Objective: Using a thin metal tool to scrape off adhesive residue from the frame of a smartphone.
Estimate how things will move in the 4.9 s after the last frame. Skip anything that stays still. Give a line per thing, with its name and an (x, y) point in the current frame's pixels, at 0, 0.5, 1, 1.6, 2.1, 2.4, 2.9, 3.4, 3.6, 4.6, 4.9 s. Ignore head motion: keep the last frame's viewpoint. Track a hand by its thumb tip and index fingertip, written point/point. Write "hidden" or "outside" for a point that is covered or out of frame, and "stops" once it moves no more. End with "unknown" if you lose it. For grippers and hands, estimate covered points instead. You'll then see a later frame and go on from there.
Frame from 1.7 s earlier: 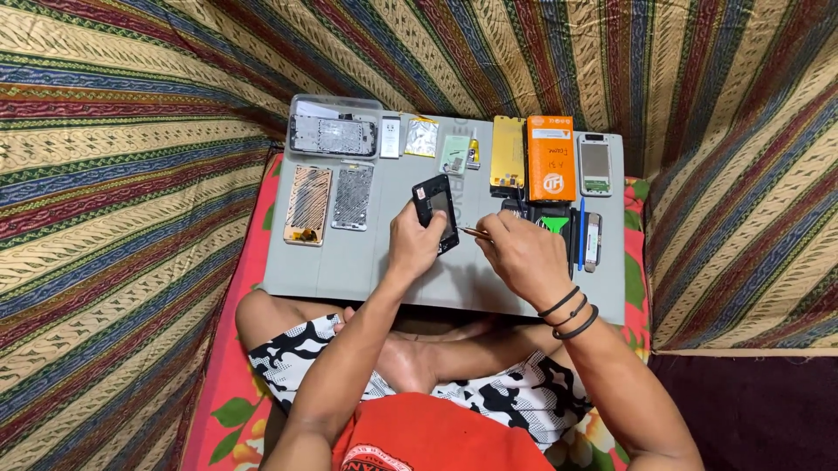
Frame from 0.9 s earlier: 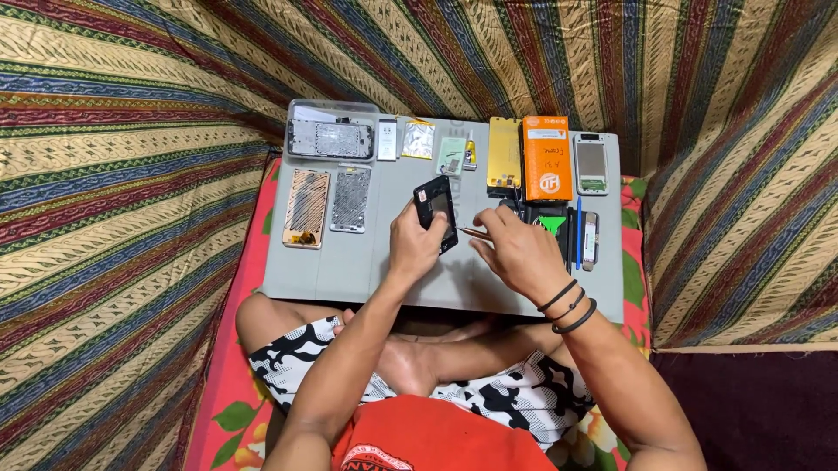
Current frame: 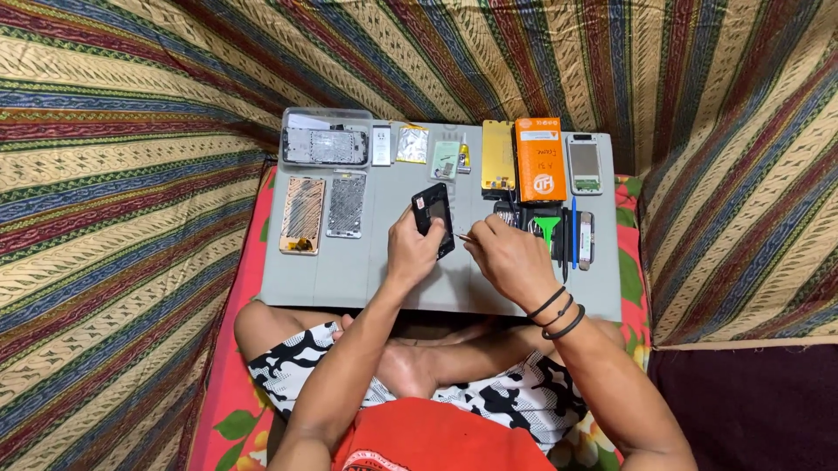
black smartphone frame: (433, 220) (436, 228) (432, 229) (404, 231) (400, 238) (402, 240) (403, 239) (430, 237) (436, 240) (468, 244) (468, 253)
thin metal screwdriver tool: (474, 242) (475, 251) (468, 253) (485, 252) (499, 247) (496, 251) (493, 247) (507, 246) (516, 240) (531, 242) (505, 241)
left hand: (439, 222)/(438, 225) (441, 230)/(439, 232) (438, 231)/(433, 235) (405, 229)/(405, 232) (408, 234)/(405, 234) (411, 236)/(408, 236) (412, 234)/(409, 234) (410, 223)/(439, 213) (431, 224)/(444, 224) (460, 236)/(475, 215) (446, 227)/(471, 218)
right hand: (473, 245)/(480, 240) (468, 253)/(477, 251) (463, 253)/(470, 253) (487, 255)/(476, 251) (497, 249)/(496, 241) (492, 249)/(491, 247) (491, 246)/(488, 244) (506, 244)/(503, 240) (518, 239)/(516, 234) (544, 238)/(535, 239) (518, 238)/(508, 241)

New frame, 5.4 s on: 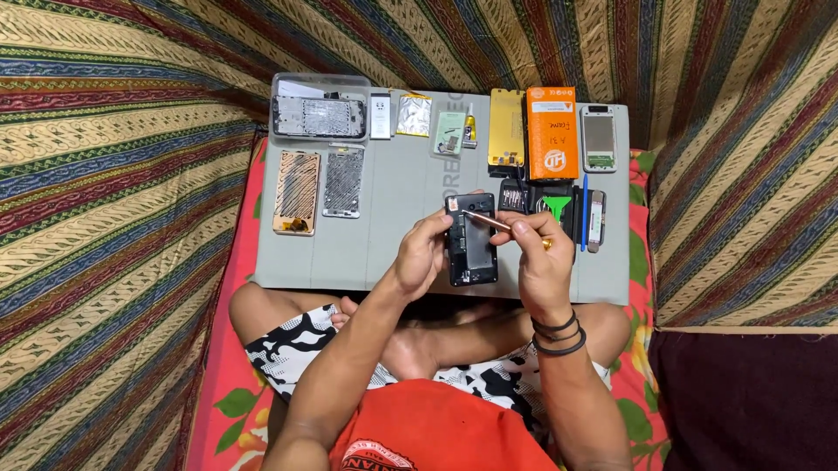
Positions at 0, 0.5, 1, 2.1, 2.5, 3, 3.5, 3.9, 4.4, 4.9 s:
black smartphone frame: (471, 239) (468, 238) (466, 230) (461, 225) (463, 224) (465, 223) (465, 220) (464, 217) (414, 210) (415, 213)
thin metal screwdriver tool: (508, 228) (503, 233) (495, 222) (490, 220) (492, 220) (492, 221) (493, 222) (504, 228) (490, 244) (484, 240)
left hand: (453, 212)/(477, 207) (463, 222)/(480, 219) (462, 237)/(470, 192) (461, 231)/(464, 182) (461, 231)/(468, 182) (462, 232)/(468, 180) (465, 231)/(470, 180) (466, 231)/(472, 180) (407, 203)/(409, 194) (409, 206)/(409, 198)
right hand: (520, 223)/(509, 227) (509, 231)/(506, 236) (502, 217)/(519, 228) (490, 221)/(500, 222) (491, 220)/(502, 222) (490, 222)/(499, 225) (486, 227)/(492, 226) (491, 228)/(491, 228) (486, 248)/(484, 236) (483, 243)/(482, 234)

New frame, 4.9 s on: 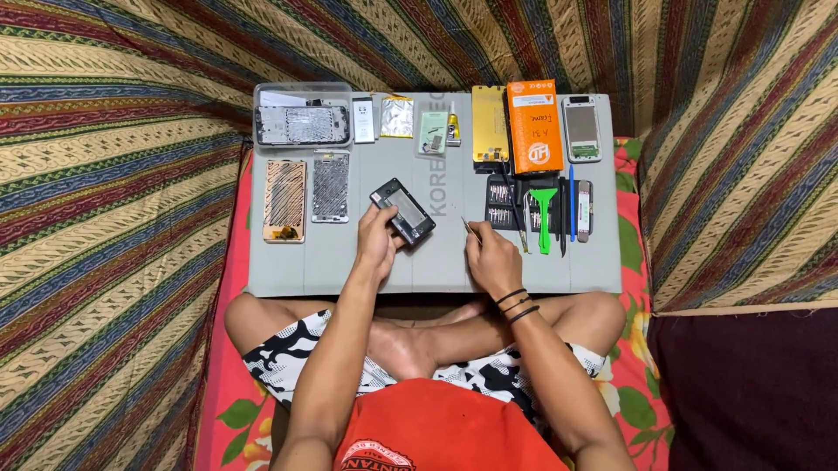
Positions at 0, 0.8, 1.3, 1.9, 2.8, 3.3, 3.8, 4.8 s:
black smartphone frame: (402, 212) (424, 207) (431, 213) (433, 216) (398, 210) (400, 210) (402, 215) (407, 201)
thin metal screwdriver tool: (473, 234) (459, 222) (451, 222) (452, 224) (472, 224) (467, 227) (460, 235) (466, 222)
left hand: (396, 205)/(395, 198) (405, 200)/(412, 184) (433, 235)/(435, 188) (435, 235)/(441, 201) (398, 211)/(385, 192) (395, 212)/(373, 190) (399, 236)/(370, 199) (404, 221)/(380, 190)
right hand: (472, 237)/(471, 229) (458, 229)/(450, 220) (453, 225)/(445, 221) (450, 229)/(449, 227) (467, 228)/(462, 219) (462, 231)/(457, 222) (453, 236)/(450, 225) (459, 225)/(457, 215)

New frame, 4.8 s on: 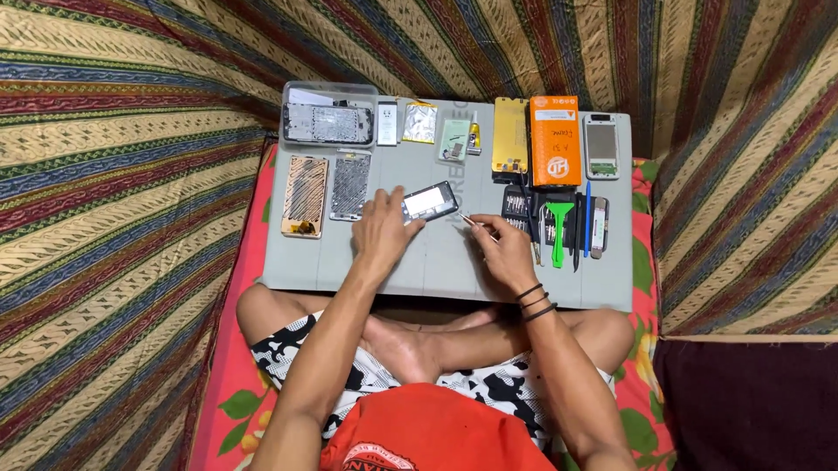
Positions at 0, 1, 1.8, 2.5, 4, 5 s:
thin metal screwdriver tool: (482, 229) (494, 234) (497, 214) (490, 209) (461, 185) (456, 181)
left hand: (420, 224)/(399, 192) (460, 232)/(469, 227) (428, 227)/(419, 185) (431, 220)/(419, 187) (430, 222)/(420, 194) (431, 221)/(422, 196)
right hand: (475, 231)/(473, 221) (493, 238)/(485, 230) (493, 220)/(487, 212) (482, 203)/(478, 201) (463, 186)/(460, 169) (464, 190)/(463, 178)

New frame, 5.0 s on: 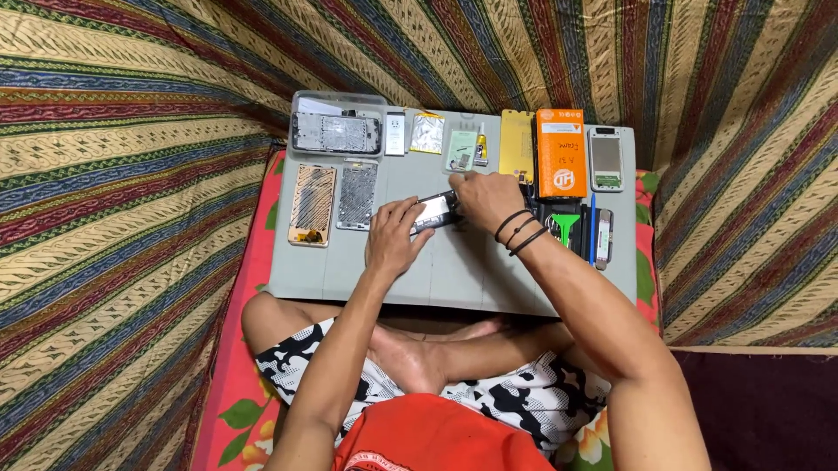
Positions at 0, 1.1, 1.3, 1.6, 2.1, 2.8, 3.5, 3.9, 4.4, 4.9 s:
thin metal screwdriver tool: (458, 191) (453, 190) (450, 194) (453, 190) hidden hidden (495, 246) (496, 244) (497, 253) (490, 258)
left hand: (433, 231)/(424, 206) (435, 231)/(426, 210) (434, 231)/(425, 208) (434, 233)/(425, 206) (436, 231)/(426, 206) (435, 230)/(426, 206) (435, 231)/(420, 203) (436, 232)/(420, 203) (451, 227)/(457, 218) (459, 231)/(463, 228)
right hand: (466, 200)/(465, 189) (466, 194)/(464, 189) (465, 191)/(465, 193) (466, 193)/(460, 187) (462, 189)/(461, 189) (470, 187)/(472, 188) (491, 247)/(492, 242) (493, 245)/(493, 241) (489, 252)/(489, 242) (483, 257)/(482, 244)

